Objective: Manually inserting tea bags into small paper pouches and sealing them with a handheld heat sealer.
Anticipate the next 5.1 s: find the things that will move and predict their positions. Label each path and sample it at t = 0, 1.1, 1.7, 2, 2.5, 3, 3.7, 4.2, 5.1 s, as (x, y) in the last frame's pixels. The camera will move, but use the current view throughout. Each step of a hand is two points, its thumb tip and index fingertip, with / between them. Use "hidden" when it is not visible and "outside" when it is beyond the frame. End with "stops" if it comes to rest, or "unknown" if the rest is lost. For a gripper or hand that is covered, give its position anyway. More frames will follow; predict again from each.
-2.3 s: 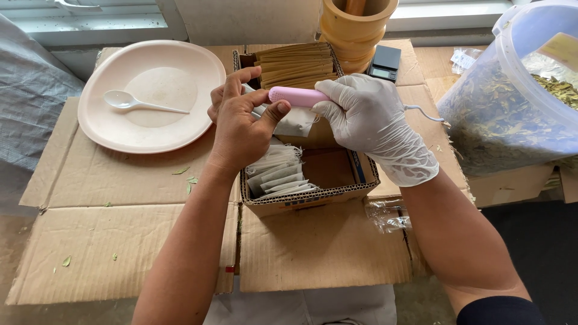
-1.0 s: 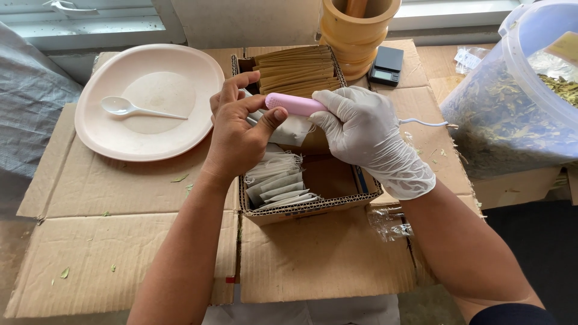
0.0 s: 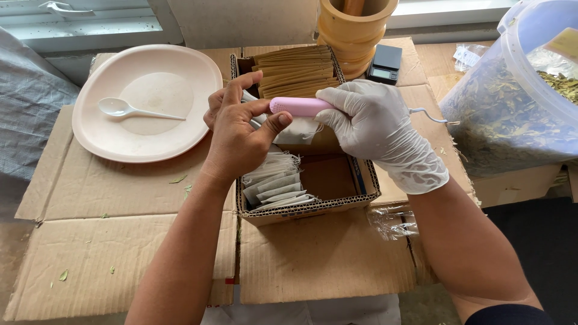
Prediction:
pink handheld heat sealer: (312, 107) (333, 110) (361, 94) (400, 81) (427, 87) (420, 102) (432, 104) stops
brown paper pouch: hidden (390, 170) (390, 170) (390, 170) (390, 170) (390, 170) (395, 151) (408, 91) (324, 128)
left hand: (293, 116)/(287, 106) (311, 137)/(288, 105) (326, 113)/(308, 86) (353, 102)/(344, 67) (374, 102)/(371, 85) (384, 148)/(370, 129) (383, 132)/(377, 123) (385, 69)/(382, 68) (326, 141)/(305, 62)
right hand: (316, 106)/(319, 100) (333, 117)/(334, 101) (351, 107)/(351, 82) (378, 106)/(376, 79) (397, 113)/(401, 89) (403, 109)/(403, 100) (398, 137)/(394, 122) (387, 107)/(396, 93) (330, 109)/(350, 116)

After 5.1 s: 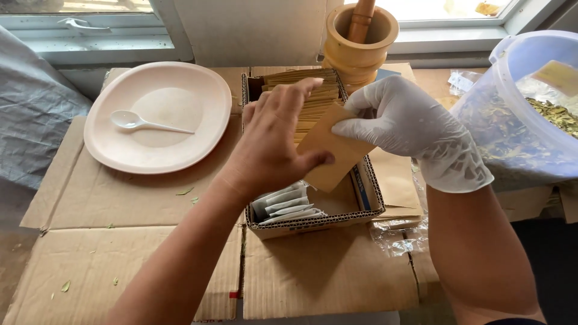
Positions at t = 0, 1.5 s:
brown paper pouch: (333, 147) (325, 136)
left hand: (335, 160)/(318, 86) (311, 127)/(315, 109)
right hand: (339, 130)/(357, 136) (340, 118)/(355, 79)

